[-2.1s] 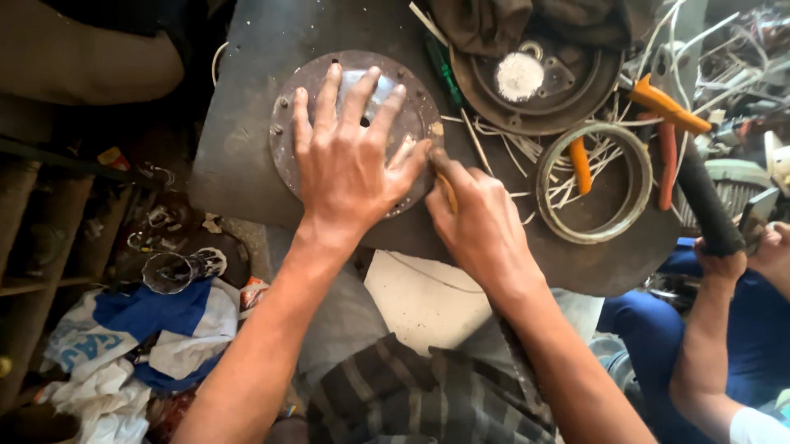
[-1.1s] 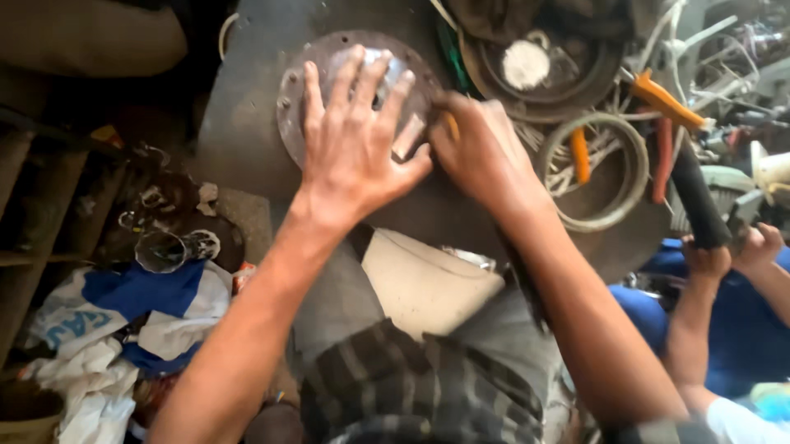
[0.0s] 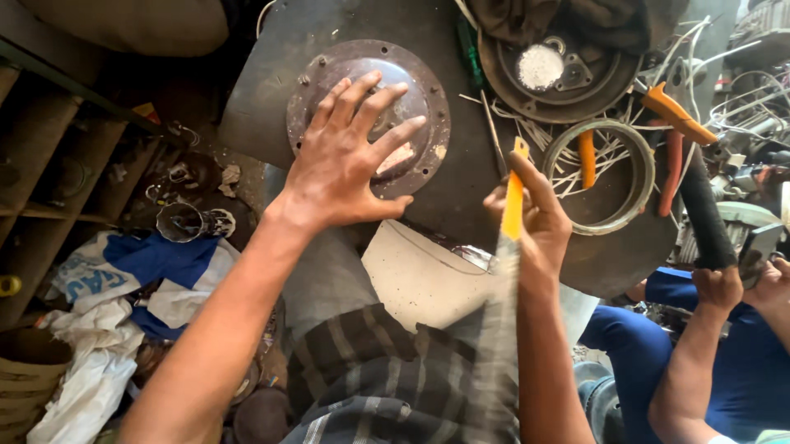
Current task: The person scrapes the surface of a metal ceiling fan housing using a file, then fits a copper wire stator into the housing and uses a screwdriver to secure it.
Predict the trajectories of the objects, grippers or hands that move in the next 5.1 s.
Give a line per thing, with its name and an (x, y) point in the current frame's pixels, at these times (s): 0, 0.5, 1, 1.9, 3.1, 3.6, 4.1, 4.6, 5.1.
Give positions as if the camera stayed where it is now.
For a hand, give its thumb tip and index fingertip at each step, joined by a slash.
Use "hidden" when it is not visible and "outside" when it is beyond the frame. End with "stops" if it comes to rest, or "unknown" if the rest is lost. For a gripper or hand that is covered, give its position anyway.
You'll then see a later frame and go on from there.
hacksaw blade with orange end: (506, 259) (637, 37) (511, 46) (507, 58) (529, 53) (503, 58) (501, 60) (561, 46) (536, 82)
left hand: (402, 201)/(419, 122) (413, 164)/(408, 105) (408, 152)/(408, 105) (410, 156)/(406, 108) (408, 155)/(402, 109) stops
right hand: (497, 199)/(515, 154) (544, 89)/(570, 49) (472, 53)/(466, 73) (497, 52)/(487, 91) (494, 47)/(479, 92) (481, 41)/(480, 91) (478, 53)/(464, 91) (510, 52)/(488, 87) (522, 51)/(503, 105)

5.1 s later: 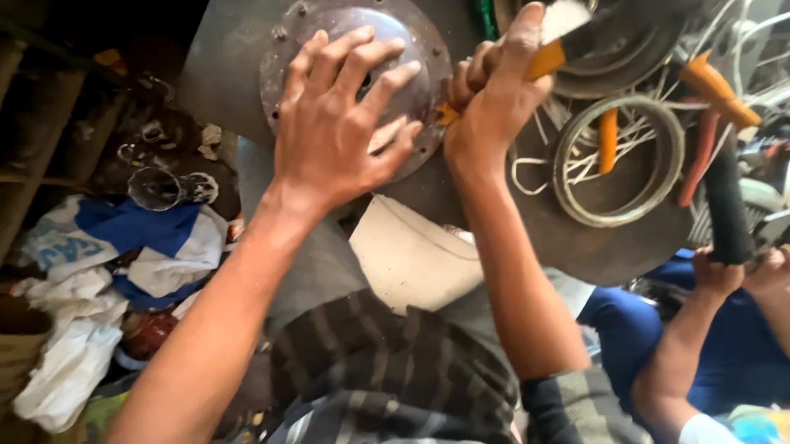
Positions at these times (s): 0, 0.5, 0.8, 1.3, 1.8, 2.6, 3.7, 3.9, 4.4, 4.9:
round maroon metal fan housing cover: (355, 86) (354, 86) (351, 89) (350, 84) (349, 88) (355, 79) (358, 64) (359, 70) (360, 72) (362, 80)
hacksaw blade with orange end: (570, 47) (598, 29) (543, 27) (574, 15) (537, 26) (644, 162) (462, 261) (468, 239) (516, 194) (492, 237)
left hand: (409, 123)/(402, 68) (407, 126)/(401, 73) (406, 128)/(403, 69) (406, 126)/(402, 73) (406, 125)/(402, 71) (405, 120)/(407, 61) (387, 91)/(397, 48) (387, 101)/(396, 61) (386, 121)/(397, 86) (403, 119)/(386, 56)
right hand: (558, 5)/(525, 73) (544, 18)/(516, 66) (513, 12)/(493, 76) (505, 21)/(486, 74) (505, 10)/(488, 69) (597, 110)/(554, 101) (432, 180)/(428, 146) (435, 178)/(436, 145) (474, 176)/(479, 144) (446, 168)/(447, 143)

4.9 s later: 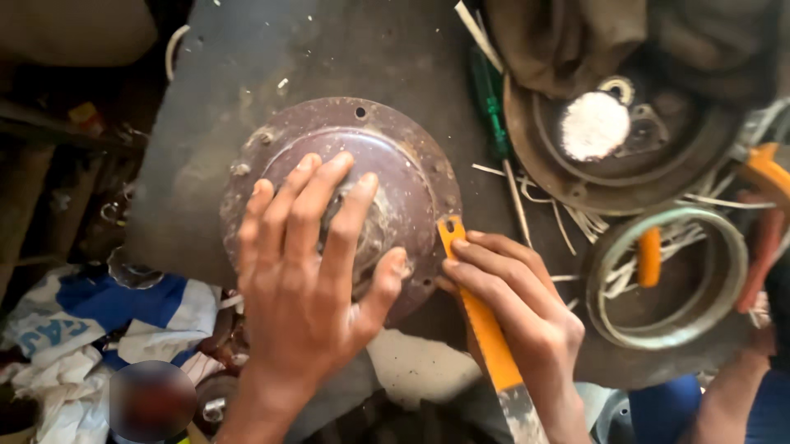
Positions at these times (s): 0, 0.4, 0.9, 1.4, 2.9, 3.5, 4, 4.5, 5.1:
round maroon metal fan housing cover: (342, 212) (345, 244) (358, 237) (405, 226) (411, 168) (380, 209) (365, 227) (376, 219) (381, 249)
hacksaw blade with orange end: (516, 401) (540, 408) outside outside (700, 437) (669, 349) (623, 282) (591, 343) (679, 390)
left hand: (396, 250)/(369, 181) (404, 264)/(375, 185) (324, 332)/(379, 234) (440, 309)/(434, 208) (456, 213)/(468, 103) (433, 203)/(367, 110) (381, 325)/(292, 230) (383, 312)/(300, 225) (298, 382)/(314, 347)
right hand: (453, 291)/(453, 270) (471, 302)/(466, 283) (533, 345)/(534, 324) (546, 381)/(546, 360) (523, 363)/(545, 353) (520, 290)/(535, 280) (463, 259)/(483, 256) (448, 293)/(470, 285) (532, 323)/(549, 325)

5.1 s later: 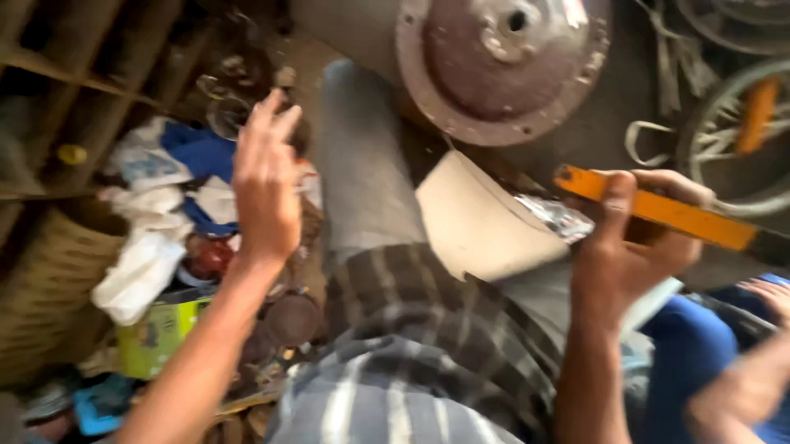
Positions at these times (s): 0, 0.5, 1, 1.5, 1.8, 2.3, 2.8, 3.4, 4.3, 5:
hacksaw blade with orange end: (759, 241) (750, 294) (761, 325) (783, 341) (772, 350) outside outside outside outside (767, 216)
left hand: (360, 237)/(380, 212) (398, 245)/(411, 231) (413, 240)/(416, 204) (438, 263)/(439, 254) (433, 256)/(424, 249) (415, 183)/(430, 177) (414, 260)/(420, 274) (412, 184)/(418, 178) (467, 279)/(472, 282) (446, 264)/(460, 246)
right hand: (617, 182)/(633, 186) (621, 224)/(635, 229) (629, 255)/(641, 261) (641, 274)/(653, 279) (649, 280)/(656, 286) (659, 284)/(667, 289) (661, 285)/(668, 290) (668, 292)/(671, 296) (681, 303)/(685, 301) (621, 165)/(626, 152)

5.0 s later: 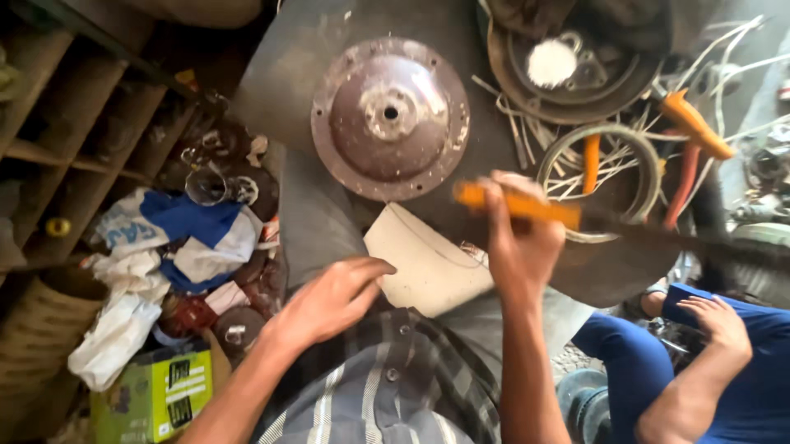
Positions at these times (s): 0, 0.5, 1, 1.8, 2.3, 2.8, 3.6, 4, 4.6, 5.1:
round maroon metal fan housing cover: (390, 118) (390, 120) (394, 120) (387, 116) (382, 117) (379, 125) (394, 152) (388, 131) (535, 144) (540, 131)
hacksaw blade with orange end: (597, 223) (571, 110) (567, 59) (502, 50) (480, 45) (591, 69) outside outside stops
left hand: (376, 283)/(390, 267) (399, 181)/(366, 66) (416, 177)/(373, 55) (406, 178)/(363, 54) (400, 177)/(362, 52) (400, 175)/(350, 55) (327, 191)/(333, 197) (334, 155)/(320, 184) (434, 246)/(436, 221) (440, 241)/(449, 211)
right hand: (495, 191)/(499, 181) (470, 106)/(472, 106) (463, 68)/(466, 67) (391, 90)/(391, 82) (380, 88)/(386, 80) (440, 100)/(446, 97) (461, 68)/(456, 14) (442, 220)/(460, 167) (481, 212)/(598, 134) (484, 209)/(581, 151)

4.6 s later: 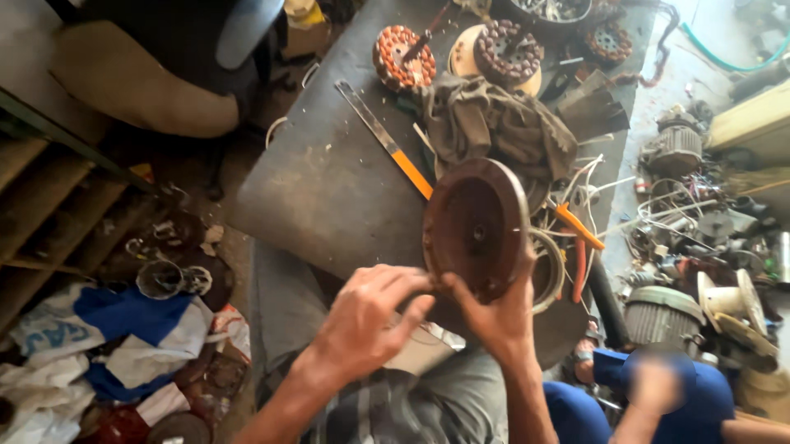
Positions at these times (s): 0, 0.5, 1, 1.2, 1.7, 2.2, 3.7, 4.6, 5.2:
round maroon metal fan housing cover: (476, 232) (478, 222) (468, 231) (478, 236) (465, 235) (455, 243) (461, 229) (451, 241) (456, 234)
left hand: (426, 304)/(425, 288) (429, 301)/(431, 282) (460, 227)/(473, 180) (468, 221)/(490, 188) (442, 210)/(471, 183) (428, 224)/(452, 193) (443, 248)/(460, 212) (467, 277)/(451, 210) (460, 272)/(453, 209)
right hand: (448, 280)/(512, 228) (449, 277)/(504, 237) (434, 310)/(463, 263) (435, 302)/(446, 287) (431, 302)/(434, 284) (478, 208)/(491, 183) (481, 199)/(475, 194) (471, 236)/(472, 219) (480, 237)/(486, 216)

